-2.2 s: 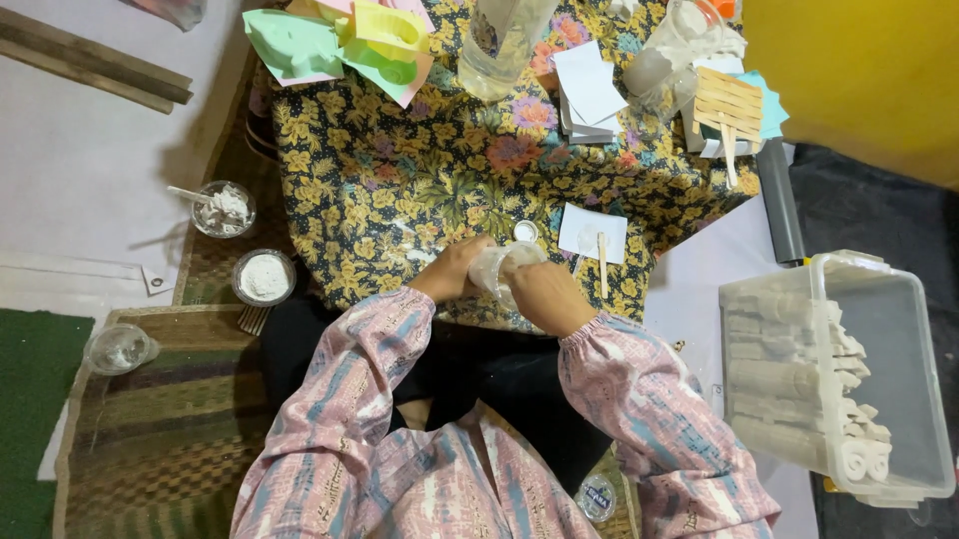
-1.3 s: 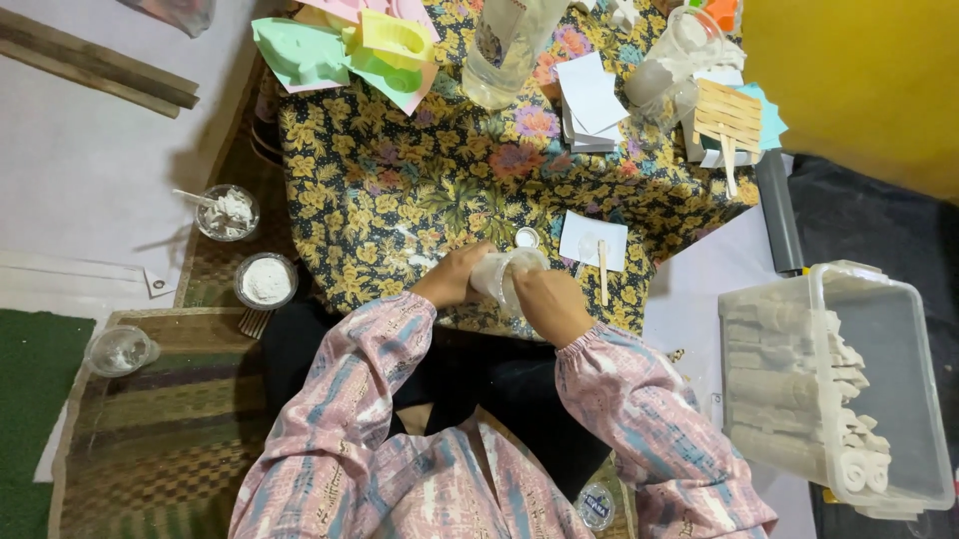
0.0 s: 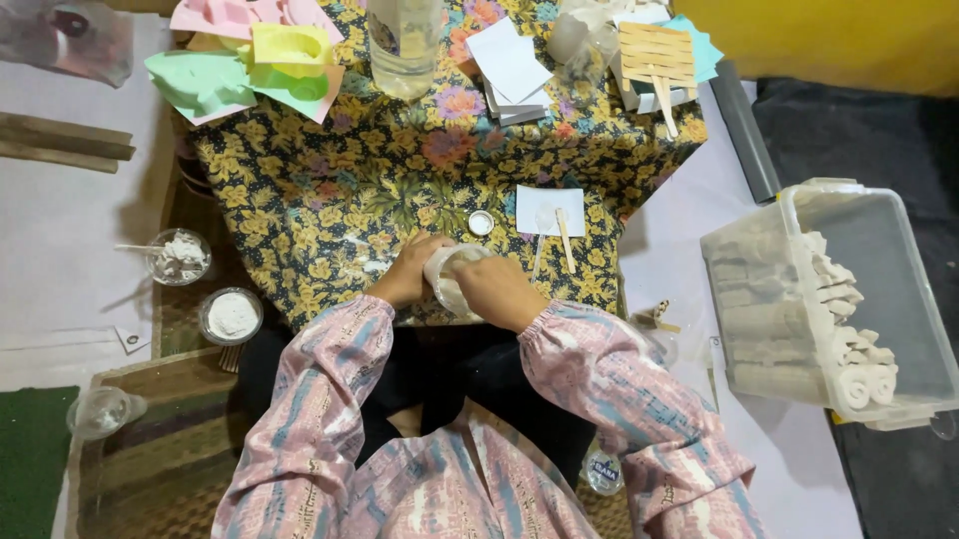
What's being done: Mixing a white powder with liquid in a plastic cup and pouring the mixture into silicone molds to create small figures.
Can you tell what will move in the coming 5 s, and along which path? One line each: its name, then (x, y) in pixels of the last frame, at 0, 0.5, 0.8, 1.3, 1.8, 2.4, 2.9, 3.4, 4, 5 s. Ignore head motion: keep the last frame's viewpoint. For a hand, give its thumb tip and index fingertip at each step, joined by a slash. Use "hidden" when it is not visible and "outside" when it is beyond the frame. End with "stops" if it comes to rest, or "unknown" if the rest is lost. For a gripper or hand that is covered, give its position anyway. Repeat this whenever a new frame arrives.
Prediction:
right hand: (463, 277)/(469, 282) (455, 276)/(457, 281) (478, 273)/(473, 280) (469, 270)/(471, 273) (469, 287)/(474, 293) (476, 284)/(475, 286) (468, 284)/(468, 289) (492, 273)/(491, 284) (456, 284)/(454, 290) (488, 281)/(487, 293)

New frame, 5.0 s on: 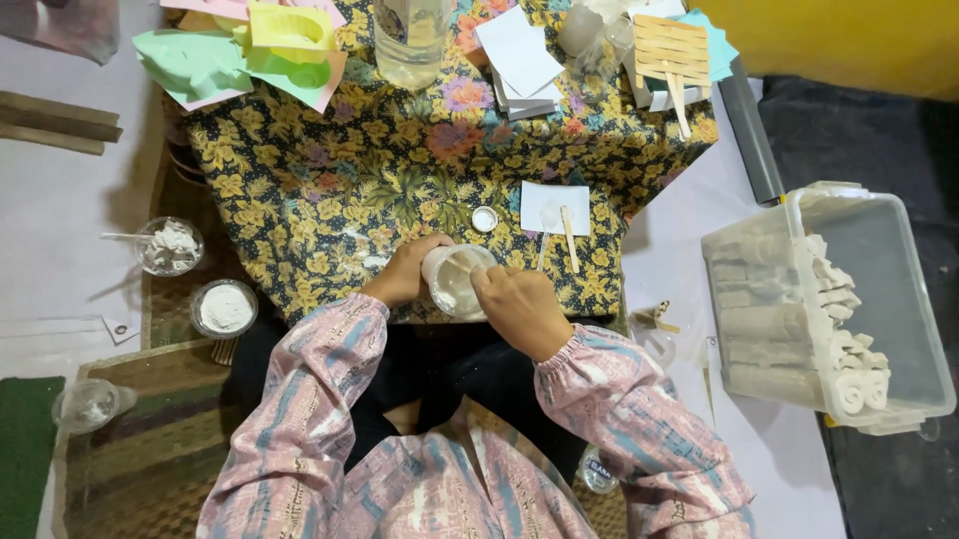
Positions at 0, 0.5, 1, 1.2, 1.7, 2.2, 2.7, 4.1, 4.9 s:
clear plastic mixing cup: (456, 279) (464, 269) (471, 265) (469, 263) (426, 239) (397, 248) (399, 259) (409, 252) (397, 262)
wooden stirring stick: (472, 269) (472, 279) (493, 274) (501, 267) (550, 227) (534, 223) (541, 229) stops
yellow silicone mold: (289, 30) (289, 30) (289, 30) (289, 30) (289, 30) (289, 30) (289, 30) (527, 219) (469, 272)
clear plastic spoon: (545, 237) (545, 237) (545, 237) (545, 237) (545, 237) (545, 237) (555, 226) (596, 199) (502, 241)
left hand: (449, 290)/(455, 252) (454, 293)/(454, 250) (452, 291)/(453, 249) (447, 291)/(448, 250) (429, 270)/(404, 240) (419, 273)/(379, 247) (431, 297)/(375, 239) (501, 230)/(506, 241) (440, 278)/(364, 230)
right hand: (494, 277)/(493, 290) (498, 276)/(499, 284) (513, 278)/(514, 283) (518, 274)/(518, 281) (555, 258)/(551, 255) (538, 244)/(544, 246) (552, 241)/(554, 254) (563, 228)/(556, 220) (494, 268)/(502, 280)

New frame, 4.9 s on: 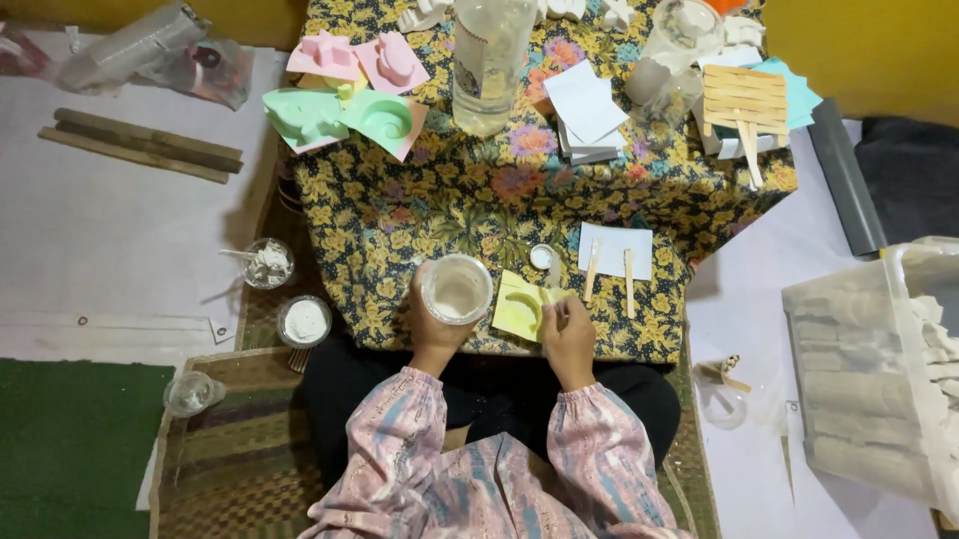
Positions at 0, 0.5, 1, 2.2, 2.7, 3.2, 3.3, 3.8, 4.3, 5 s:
clear plastic mixing cup: (456, 292) (495, 331) (503, 334) (493, 320) (479, 312) (467, 308) (468, 308) (465, 315) (481, 329) (504, 337)
clear plastic spoon: (553, 281) (524, 330) (524, 327) (517, 321) (537, 312) (556, 319) (551, 318) (548, 320) (587, 331) (535, 337)
left hand: (494, 311)/(428, 261) (497, 315)/(488, 291) (505, 320)/(509, 295) (491, 326)/(479, 287) (482, 326)/(460, 285) (467, 325)/(451, 283) (468, 324)/(451, 282) (477, 325)/(453, 287) (497, 321)/(475, 290) (509, 315)/(506, 292)
right hand: (548, 305)/(555, 318) (563, 361)/(556, 343) (530, 339)/(535, 350) (547, 327)/(535, 333) (573, 322)/(559, 326) (590, 333)/(583, 335) (581, 333)/(577, 335) (573, 347)/(571, 340) (619, 368)/(604, 372) (523, 354)/(522, 357)

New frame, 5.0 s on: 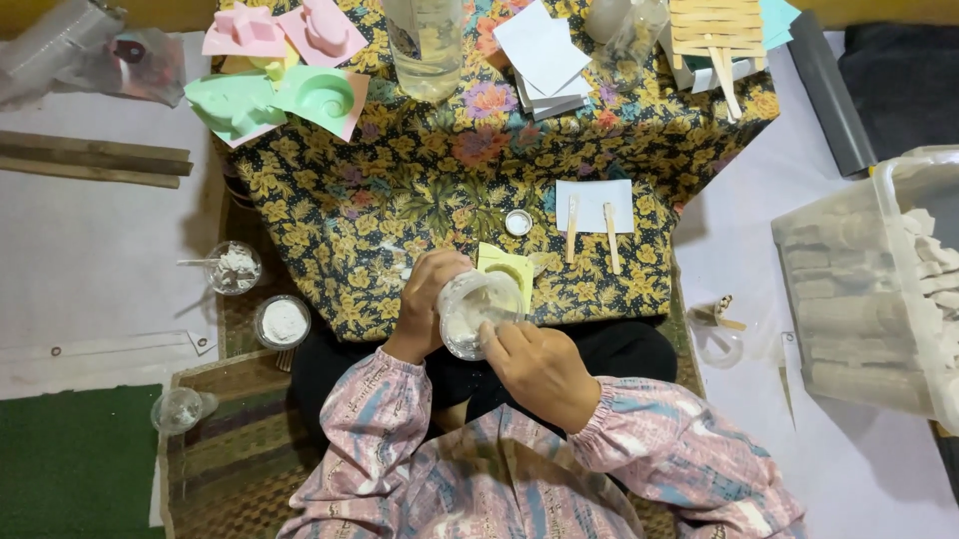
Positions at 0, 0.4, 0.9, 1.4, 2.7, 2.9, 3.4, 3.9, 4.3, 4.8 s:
clear plastic mixing cup: (478, 313) (480, 313) (487, 304) (479, 288) (446, 278) (443, 278) (447, 285) (461, 301) (489, 311) (488, 308)
clear plastic spoon: (485, 317) (488, 307) (496, 310) (499, 304) (529, 287) (522, 292) (533, 291) (557, 302) (505, 309) (480, 315)
left hand: (479, 291)/(473, 267) (483, 288)/(477, 264) (480, 286)/(482, 260) (456, 296)/(459, 255) (440, 300)/(422, 256) (440, 300)/(421, 256) (456, 297)/(429, 256) (476, 291)/(451, 258) (496, 291)/(483, 265) (499, 295)/(489, 259)
right hand: (491, 332)/(492, 334) (497, 322)/(506, 331) (513, 311)/(508, 312) (518, 298)/(506, 303) (562, 295)/(558, 297) (544, 307)/(549, 312) (561, 307)/(560, 305) (602, 327)/(585, 333) (524, 322)/(517, 313) (493, 336)/(505, 343)

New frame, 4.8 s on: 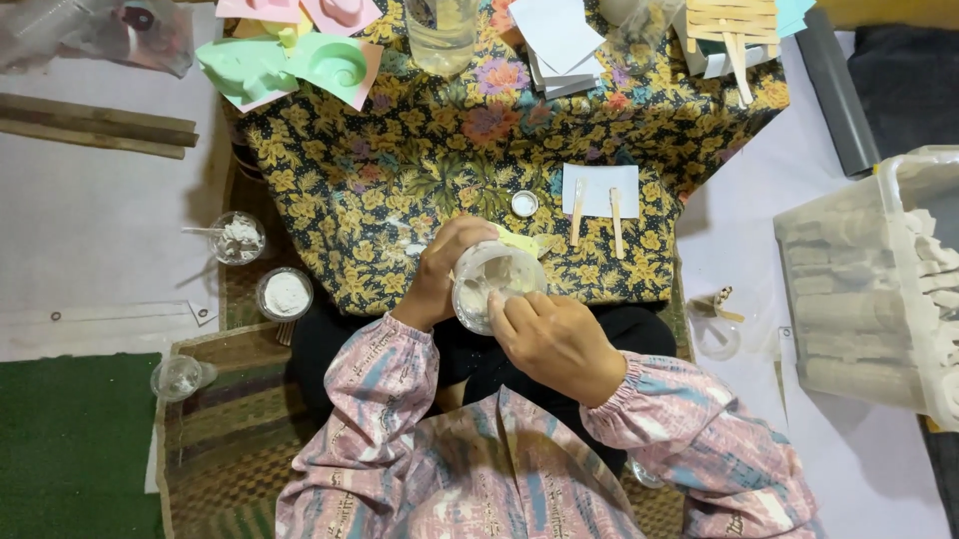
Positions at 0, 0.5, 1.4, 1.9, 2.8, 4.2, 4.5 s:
clear plastic mixing cup: (496, 286) (501, 281) (503, 284) (503, 281) (488, 264) (460, 257) (463, 258)
clear plastic spoon: (490, 289) (497, 288) (509, 279) (508, 282) (510, 275) (533, 273) (531, 278)
left hand: (507, 274)/(499, 237) (514, 268)/(508, 229) (511, 267)/(507, 233) (503, 264)/(502, 234) (473, 273)/(470, 232) (448, 285)/(439, 236) (450, 284)/(441, 236)
right hand: (502, 310)/(514, 319) (505, 305)/(513, 315) (532, 295)/(522, 276) (526, 292)/(520, 287) (542, 275)/(531, 277) (560, 290)/(559, 291) (555, 293)/(557, 290)

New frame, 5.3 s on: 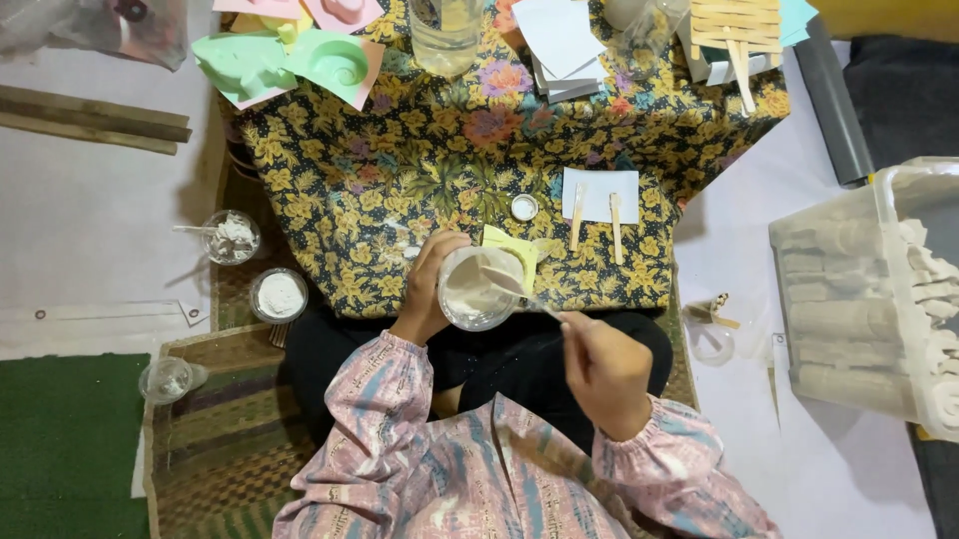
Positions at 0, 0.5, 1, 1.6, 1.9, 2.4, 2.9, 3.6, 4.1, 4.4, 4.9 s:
clear plastic mixing cup: (479, 287) (489, 302) (495, 302) (499, 302) (503, 302) (503, 299) (500, 282) (466, 266) (450, 263) (448, 265) (459, 273)
clear plastic spoon: (523, 293) (483, 306) (492, 307) (505, 298) (509, 300) (511, 297) (510, 291) (517, 273) (538, 273) (531, 279) (572, 266)
left hand: (490, 281)/(472, 240) (504, 290)/(494, 252) (510, 286)/(501, 251) (510, 283)/(505, 249) (512, 285)/(506, 252) (508, 283)/(503, 253) (488, 269)/(499, 245) (451, 284)/(448, 235) (442, 287)/(430, 238) (449, 284)/(432, 238) (470, 278)/(448, 236)
right hand: (569, 325)/(560, 317) (498, 323)/(500, 326) (507, 321)/(505, 321) (520, 312)/(529, 321) (529, 309)/(527, 305) (529, 312)/(528, 313) (527, 296)/(515, 302) (558, 280)/(543, 278) (569, 285)/(562, 280) (556, 301)/(556, 296) (616, 296)/(604, 289)

